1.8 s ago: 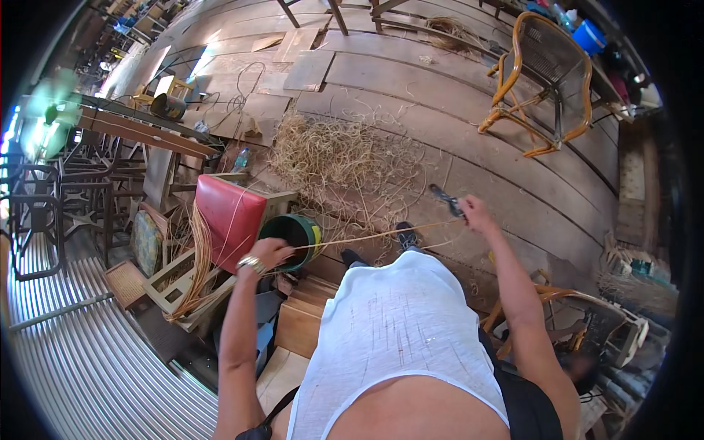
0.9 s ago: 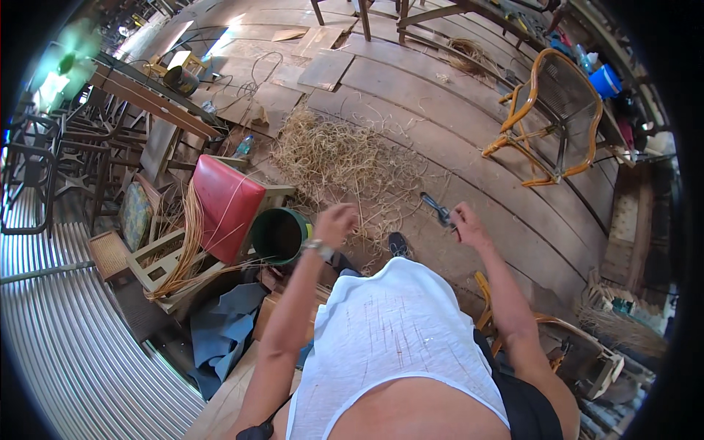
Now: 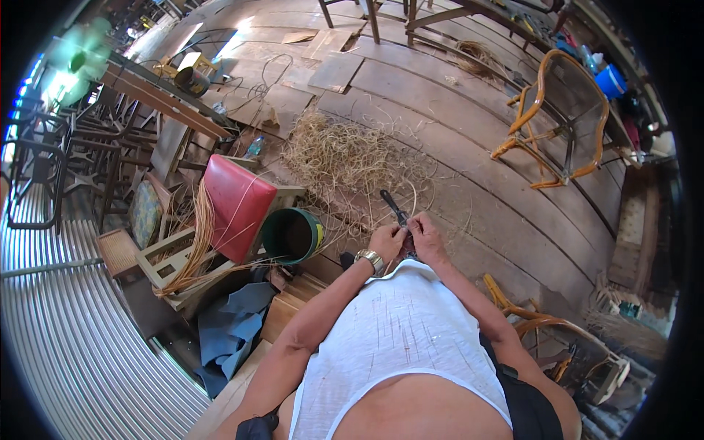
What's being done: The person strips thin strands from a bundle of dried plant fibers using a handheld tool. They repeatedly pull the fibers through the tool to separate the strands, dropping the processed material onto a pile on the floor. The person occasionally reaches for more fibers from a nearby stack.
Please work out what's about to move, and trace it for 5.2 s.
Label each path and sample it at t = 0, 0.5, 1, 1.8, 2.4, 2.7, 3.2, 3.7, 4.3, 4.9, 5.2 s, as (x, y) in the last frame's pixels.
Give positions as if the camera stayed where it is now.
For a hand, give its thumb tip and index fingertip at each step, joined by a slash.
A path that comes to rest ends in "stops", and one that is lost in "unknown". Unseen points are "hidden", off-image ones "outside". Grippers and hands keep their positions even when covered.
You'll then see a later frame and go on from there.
black metal spokeshave tool: (400, 217) (389, 222) (474, 165) (441, 189) (396, 222) (439, 210) (518, 169) (379, 218) (451, 194) hidden hidden
thin rattan strand: (412, 209) (407, 210) (385, 249) (392, 240) (409, 216) (404, 236) (305, 276) (352, 262) (240, 329) outside outside
left hand: (404, 230)/(404, 239) (395, 231)/(391, 238) (301, 314)/(297, 318) (344, 275)/(341, 279) (392, 239)/(392, 243) (376, 255)/(372, 259) (255, 329)/(250, 331) (325, 287)/(325, 286) (164, 408)/(167, 405) outside outside
right hand: (410, 222)/(412, 223) (398, 220)/(404, 230) (480, 163)/(481, 172) (450, 185)/(452, 196) (403, 219)/(411, 229) (446, 206)/(444, 219) (522, 161)/(525, 172) (384, 211)/(392, 212) (451, 190)/(458, 190) (396, 227)/(404, 224) (349, 255)/(357, 251)

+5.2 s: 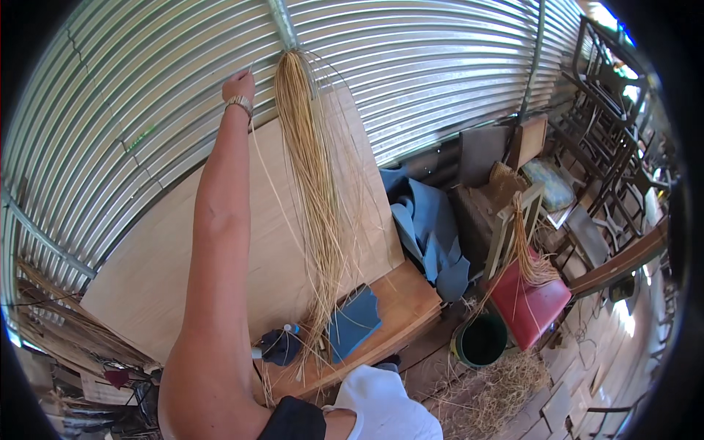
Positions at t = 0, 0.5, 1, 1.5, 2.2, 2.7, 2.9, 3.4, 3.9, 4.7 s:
thin rattan strand: (278, 198) (292, 183) hidden hidden hidden hidden hidden hidden hidden hidden
bundle of pale rattan strands: (313, 187) (313, 187) (310, 168) (303, 171) (330, 189) (314, 189) (312, 196) (325, 218) (422, 235) (422, 235)
bundle of golden rattan strands: (521, 244) (521, 244) (521, 244) (521, 244) (521, 244) (521, 244) (521, 244) (521, 244) (521, 244) (501, 253)
left hand: (249, 72)/(248, 73) (275, 69)/(276, 73) (280, 51)/(260, 68) (296, 69)/(282, 63) (347, 233)/(344, 233) (316, 225)/(304, 229) (315, 224)/(304, 230) (327, 246)/(306, 249) (426, 311)/(404, 296) (463, 351)/(458, 355)
right hand: (463, 411)/(461, 418) (461, 405)/(459, 413) (458, 408)/(455, 416) (450, 421)/(446, 430) outside outside outside outside outside outside

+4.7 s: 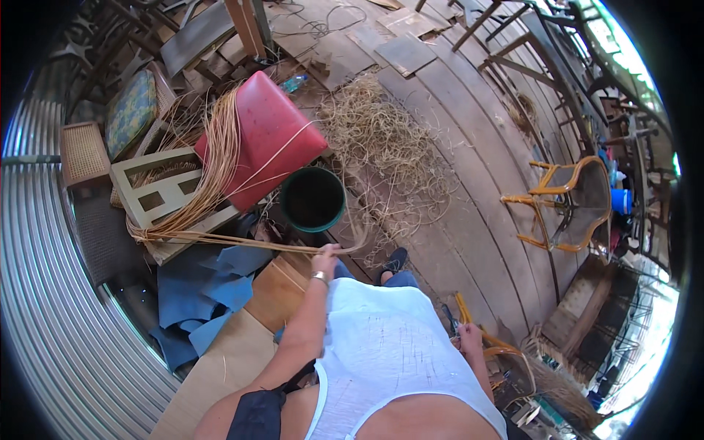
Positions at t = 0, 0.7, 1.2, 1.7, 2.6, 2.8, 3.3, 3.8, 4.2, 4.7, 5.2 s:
black metal spokeshave tool: (454, 326) (474, 299) (479, 286) (467, 282) (463, 203) (465, 209) (536, 231) (495, 204) (528, 229) (494, 218) (477, 197)
thin rattan strand: hidden hidden hidden (288, 143) (352, 222) (358, 219) (440, 235) (464, 212) (445, 217) (443, 173) (474, 211)
bundle of golden rattan strands: (204, 203) (203, 201) (214, 178) stops
left hand: (327, 243)/(332, 245) (289, 144)/(301, 153) (294, 263)/(294, 271) (270, 169)/(258, 167) (444, 226)/(440, 224) (465, 225)/(456, 226) (310, 231)/(303, 231) (436, 209)/(426, 210) (286, 193)/(279, 192) (413, 171)/(412, 175) (479, 215)/(471, 222)
right hand: (459, 325)/(461, 332) (481, 296)/(481, 302) (485, 285)/(487, 292) (475, 282)/(476, 292) (473, 209)/(474, 217) (474, 209)/(476, 214) (539, 233)/(538, 235) (503, 208)/(501, 213) (535, 229)/(533, 235) (501, 220)/(501, 219) (486, 203)/(485, 207)

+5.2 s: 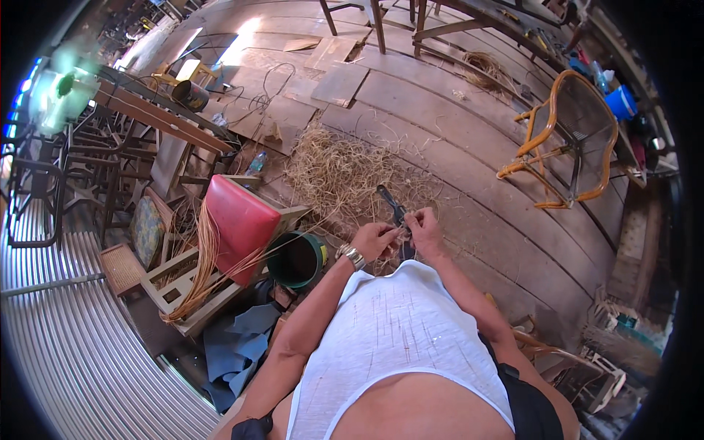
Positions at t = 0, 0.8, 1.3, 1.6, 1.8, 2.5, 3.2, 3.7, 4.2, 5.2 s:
black metal spokeshave tool: (398, 212) (390, 218) (438, 193) (397, 220) (454, 194) (398, 230) (415, 212) (482, 196) (468, 187) (503, 191)
thin rattan strand: (396, 230) (384, 234) (389, 250) (408, 221) (399, 238) (403, 231) (379, 248) (409, 243) (262, 297) (389, 253)
left hand: (397, 233)/(395, 243) (379, 239)/(371, 246) (328, 278)/(315, 263) (395, 234)/(391, 238) (341, 275)/(339, 275) (397, 238)/(396, 249) (339, 276)/(325, 262) (326, 285)/(318, 288) (271, 330)/(270, 331) (286, 294)/(283, 295)
right hand: (410, 214)/(414, 218) (396, 212)/(401, 223) (444, 191)/(447, 202) (410, 212)/(414, 224) (461, 192)/(462, 205) (404, 227)/(409, 237) (423, 209)/(426, 218) (488, 195)/(488, 204) (477, 187)/(477, 193) (510, 191)/(512, 193)

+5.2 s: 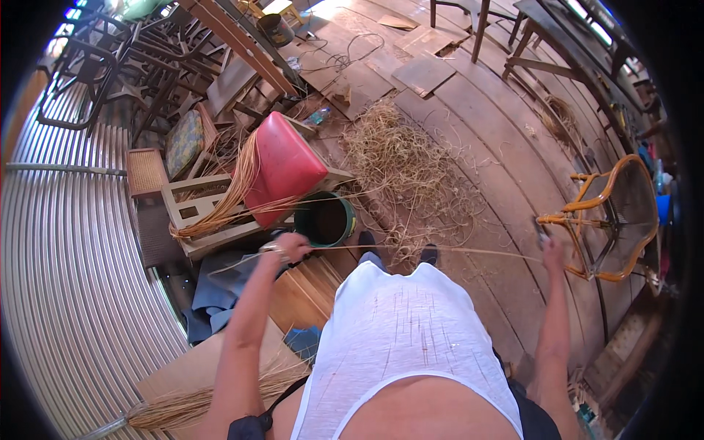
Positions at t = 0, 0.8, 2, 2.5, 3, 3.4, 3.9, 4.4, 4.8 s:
black metal spokeshave tool: (542, 235) (547, 259) (467, 203) (580, 234) (610, 247) (532, 251) (484, 236) (471, 230) (460, 223)
thin rattan strand: (424, 247) (413, 262) (448, 232) (441, 267) (558, 227) (398, 192) (491, 218) (503, 222) (465, 234)
left hand: (310, 250)/(305, 249) (282, 247)/(280, 247) (442, 244)/(442, 238) (274, 285)/(272, 288) (191, 358)/(188, 359) (343, 231)/(338, 240) (497, 207)/(493, 210) (476, 215)/(469, 206) (449, 244)/(445, 248)
right hand: (548, 237)/(549, 240) (551, 257)/(550, 265) (478, 207)/(470, 218) (581, 236)/(574, 240) (602, 249)/(600, 255) (539, 253)/(538, 256) (496, 238)/(493, 244) (479, 229)/(477, 241) (468, 226)/(466, 238)

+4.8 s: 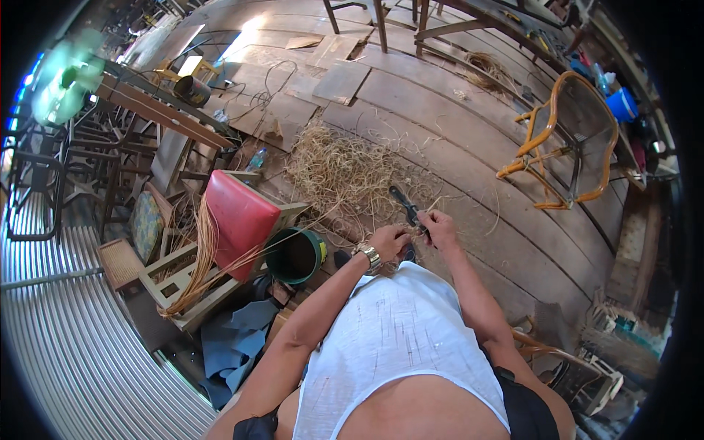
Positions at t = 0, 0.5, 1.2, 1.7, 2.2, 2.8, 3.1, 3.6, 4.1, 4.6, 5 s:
black metal spokeshave tool: (411, 213) (396, 230) (373, 237) (368, 243) (381, 226) (371, 230) (361, 223) (351, 230) (350, 236) (373, 206) (406, 187)
thin rattan strand: (421, 222) (341, 204) (320, 218) (313, 222) (326, 216) (367, 245) (362, 239) (358, 234) (361, 233) (358, 244) (370, 263)
left hand: (409, 237)/(407, 242) (373, 212)/(375, 217) (343, 189)/(344, 204) (339, 197)/(342, 206) (366, 225)/(368, 230) (376, 244)/(373, 249) (369, 238)/(369, 243) (359, 241)/(356, 246) (359, 245)/(358, 250) (345, 273)/(339, 281) (311, 332)/(292, 322)
right hand: (421, 213)/(424, 225) (405, 228)/(405, 236) (428, 212)/(426, 199) (400, 230)/(397, 236) (393, 222)/(395, 230) (380, 228)/(384, 239) (369, 221)/(373, 232) (358, 229)/(367, 238) (357, 233)/(363, 241) (376, 200)/(384, 209) (406, 183)/(414, 193)

